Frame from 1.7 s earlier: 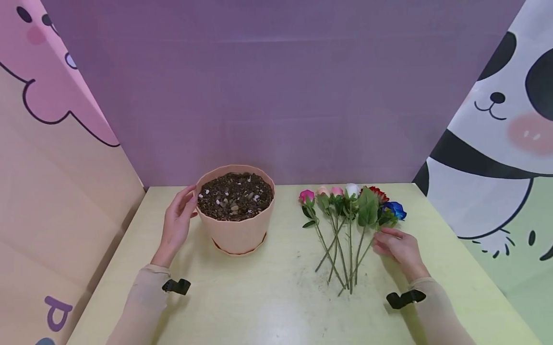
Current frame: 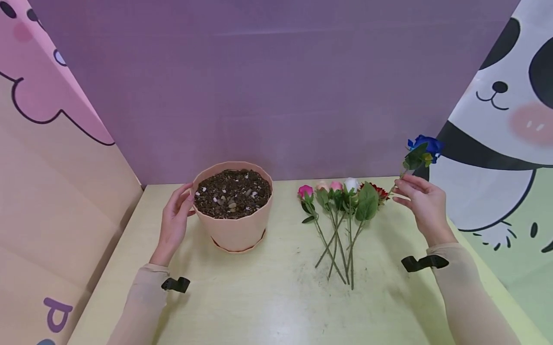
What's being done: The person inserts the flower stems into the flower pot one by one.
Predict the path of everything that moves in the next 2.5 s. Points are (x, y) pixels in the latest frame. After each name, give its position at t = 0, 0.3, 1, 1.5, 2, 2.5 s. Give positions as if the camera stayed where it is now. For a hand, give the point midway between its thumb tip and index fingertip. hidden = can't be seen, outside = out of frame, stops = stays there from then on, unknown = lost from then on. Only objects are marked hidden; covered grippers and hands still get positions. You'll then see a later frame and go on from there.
blue rose: (405, 172) (401, 165) (381, 136) (372, 120) (363, 112) (318, 106)
right hand: (404, 179) (400, 172) (381, 143) (370, 130) (361, 120) (319, 118)

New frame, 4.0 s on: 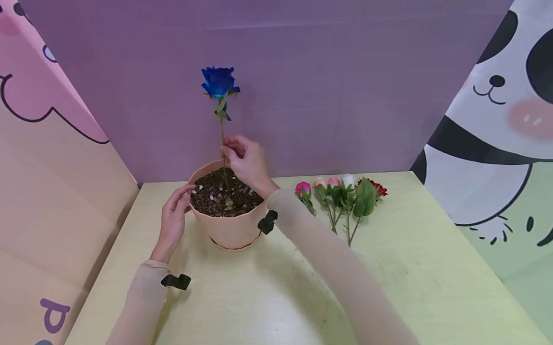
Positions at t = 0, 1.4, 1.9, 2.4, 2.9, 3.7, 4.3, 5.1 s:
right hand: (235, 147) (233, 158) (232, 160) (235, 158) (240, 151) (293, 151) (330, 176) (367, 210)

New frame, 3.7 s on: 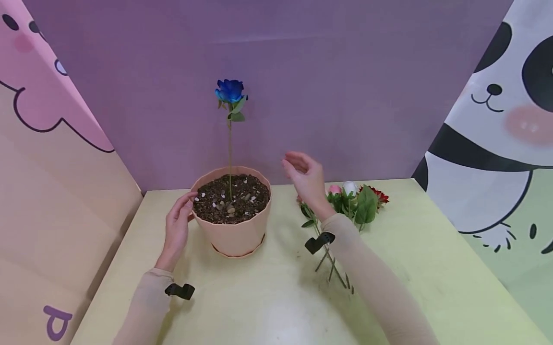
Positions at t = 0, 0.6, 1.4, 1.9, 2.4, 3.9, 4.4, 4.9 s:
red flower with large leaf: (363, 221) (363, 221) (363, 221) (362, 224) (361, 223) (374, 200) (373, 184) (357, 165)
right hand: (294, 159) (331, 183) (369, 218) (367, 230) (366, 228) (376, 207) (374, 193) (357, 176)

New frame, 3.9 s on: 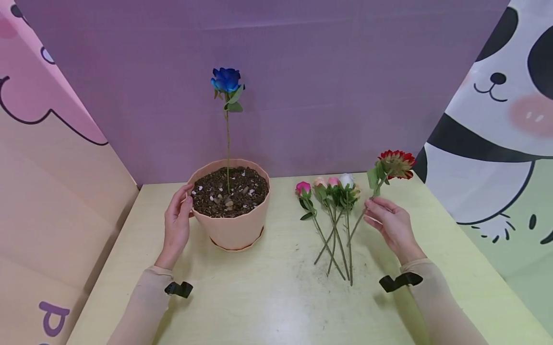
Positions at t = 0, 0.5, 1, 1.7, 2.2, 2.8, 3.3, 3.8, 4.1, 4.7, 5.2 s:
red flower with large leaf: (374, 193) (374, 176) (359, 156) (327, 129) (299, 120) (265, 128) (243, 130) (238, 133) stops
right hand: (375, 199) (374, 185) (357, 167) (325, 142) (297, 134) (265, 145) (248, 153) (246, 161) (247, 162) (250, 160) (255, 155)

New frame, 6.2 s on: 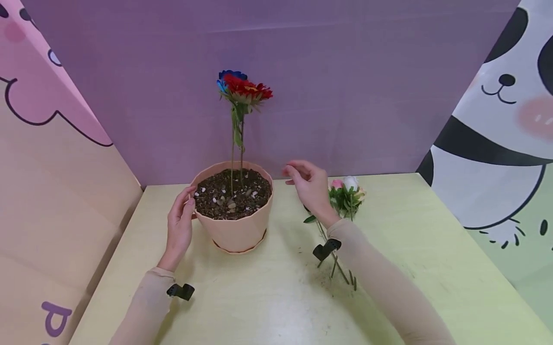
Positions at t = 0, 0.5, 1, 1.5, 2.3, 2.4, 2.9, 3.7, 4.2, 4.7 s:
white rose: (352, 214) (352, 214) (352, 214) (352, 214) (350, 214) (350, 214) (353, 209) (355, 204) (357, 198) (351, 179)
right hand: (295, 167) (317, 185) (340, 199) (362, 211) (358, 221) (358, 221) (360, 215) (363, 211) (363, 205) (356, 189)

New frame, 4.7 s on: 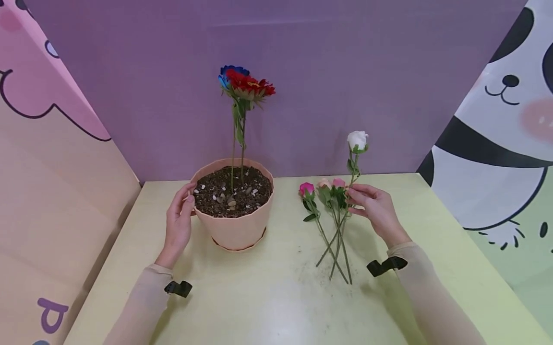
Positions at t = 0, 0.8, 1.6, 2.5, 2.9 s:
white rose: (353, 178) (340, 164) (336, 128) (288, 100) (255, 113)
right hand: (356, 188) (344, 176) (337, 145) (292, 121) (264, 132)

